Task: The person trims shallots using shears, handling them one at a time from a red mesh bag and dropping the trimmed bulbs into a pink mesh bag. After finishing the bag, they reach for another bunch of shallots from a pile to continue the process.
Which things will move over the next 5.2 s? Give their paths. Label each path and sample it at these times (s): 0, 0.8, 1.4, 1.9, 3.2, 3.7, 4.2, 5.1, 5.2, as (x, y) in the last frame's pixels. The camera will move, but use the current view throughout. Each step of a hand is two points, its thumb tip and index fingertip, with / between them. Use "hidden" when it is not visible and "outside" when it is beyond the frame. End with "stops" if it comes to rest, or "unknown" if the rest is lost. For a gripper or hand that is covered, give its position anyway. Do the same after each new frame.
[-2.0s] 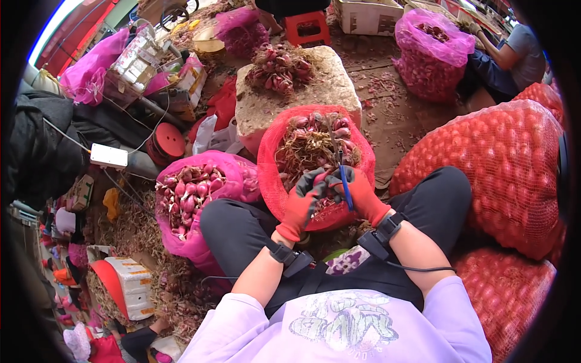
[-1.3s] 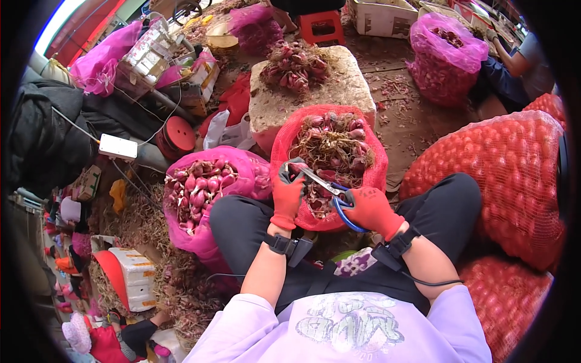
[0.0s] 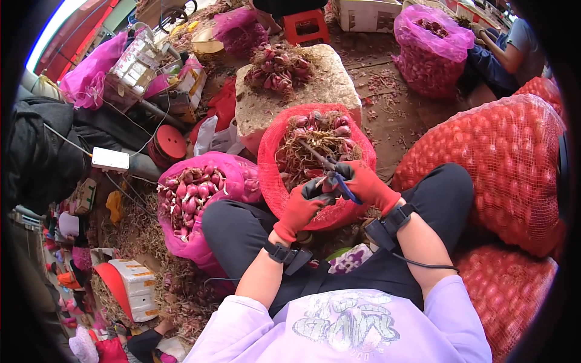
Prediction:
blue-handled shears: (331, 169) (332, 169) (321, 188) (334, 179) (334, 160) (340, 165) (318, 183) (335, 174) (342, 162)
purple shallot: (322, 184) (296, 169) (282, 164) (305, 172) (315, 180) (219, 165) (275, 167) (232, 161) (183, 180)
left hand: (329, 198)/(332, 184) (291, 171)/(291, 162) (279, 166)/(278, 160) (300, 174)/(296, 165) (300, 190)/(307, 177) (215, 179)/(207, 169) (261, 177)/(262, 173) (221, 178)/(216, 171) (182, 191)/(180, 179)
right hand: (330, 185)/(330, 179) (332, 182)/(341, 179) (325, 202)/(338, 200) (333, 189)/(348, 189) (324, 177)/(323, 172) (331, 173)/(331, 175) (318, 201)/(330, 196) (331, 188)/(345, 187) (338, 176)/(346, 175)

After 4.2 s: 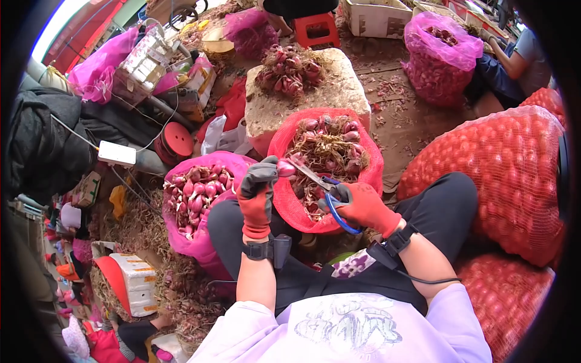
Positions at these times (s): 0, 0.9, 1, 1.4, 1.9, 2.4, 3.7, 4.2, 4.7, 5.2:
blue-handled shears: (326, 187) (343, 178) (351, 167) (354, 161) (351, 159) (360, 158) (333, 182) (333, 182) (348, 168) (345, 176)
purple shallot: (285, 169) (242, 161) (191, 177) hidden hidden hidden hidden hidden hidden hidden
purple shallot: hidden hidden hidden hidden (314, 173) (324, 178) (302, 166) (298, 165) (322, 184) (327, 181)
left hand: (271, 178)/(271, 175) (230, 177)/(226, 170) (190, 189)/(188, 177) (319, 179)/(320, 167) (315, 177)/(318, 169) (320, 189)/(322, 174) (303, 171)/(306, 158) (301, 175)/(295, 153) (317, 190)/(320, 167) (319, 179)/(327, 175)
right hand: (326, 204)/(337, 200) (339, 192)/(352, 192) (346, 181)/(354, 180) (353, 172)/(359, 172) (343, 173)/(353, 174) (350, 172)/(345, 170) (333, 199)/(350, 189) (333, 197)/(349, 187) (338, 180)/(341, 179) (339, 187)/(336, 180)

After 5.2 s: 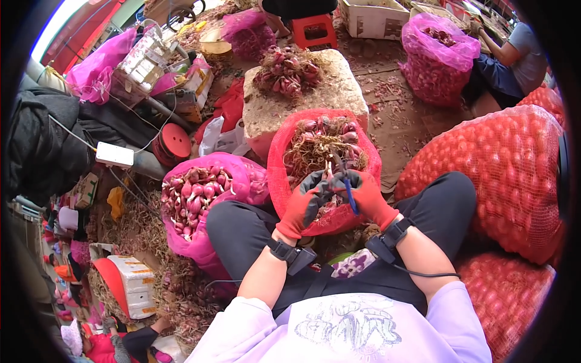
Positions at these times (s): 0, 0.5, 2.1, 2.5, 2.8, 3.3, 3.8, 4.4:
blue-handled shears: (345, 176) (337, 178) (335, 176) (347, 172) (322, 187) (344, 167) (363, 154) (387, 142)
purple shallot: (327, 181) (329, 186) (328, 184) (325, 177) (317, 181) (308, 172) hidden hidden
left hand: (319, 179)/(327, 175) (326, 187)/(332, 178) (317, 178)/(327, 177) (316, 179)/(323, 169) (321, 182)/(328, 174) (298, 171)/(306, 158) (181, 198)/(180, 180) (312, 173)/(314, 163)
right hand: (339, 187)/(336, 180) (334, 189)/(339, 186) (330, 185)/(330, 179) (339, 176)/(339, 170) (331, 196)/(334, 181) (339, 181)/(349, 175) (355, 162)/(360, 157) (376, 151)/(376, 145)

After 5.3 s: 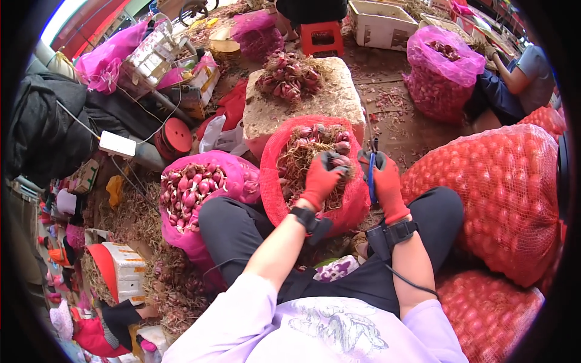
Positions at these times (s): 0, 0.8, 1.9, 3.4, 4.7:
blue-handled shears: (372, 158) (340, 173) (346, 165) (341, 161) (340, 167)
purple shallot: (341, 162) (323, 181) hidden hidden hidden
left hand: (344, 168)/(339, 155) (312, 177)/(329, 178) (302, 176)/(285, 155) (149, 223)/(150, 223) (226, 250)/(226, 244)
right hand: (365, 160)/(368, 158) (336, 174)/(332, 177) (343, 175)/(346, 170) (344, 174)/(351, 164) (344, 179)/(351, 168)

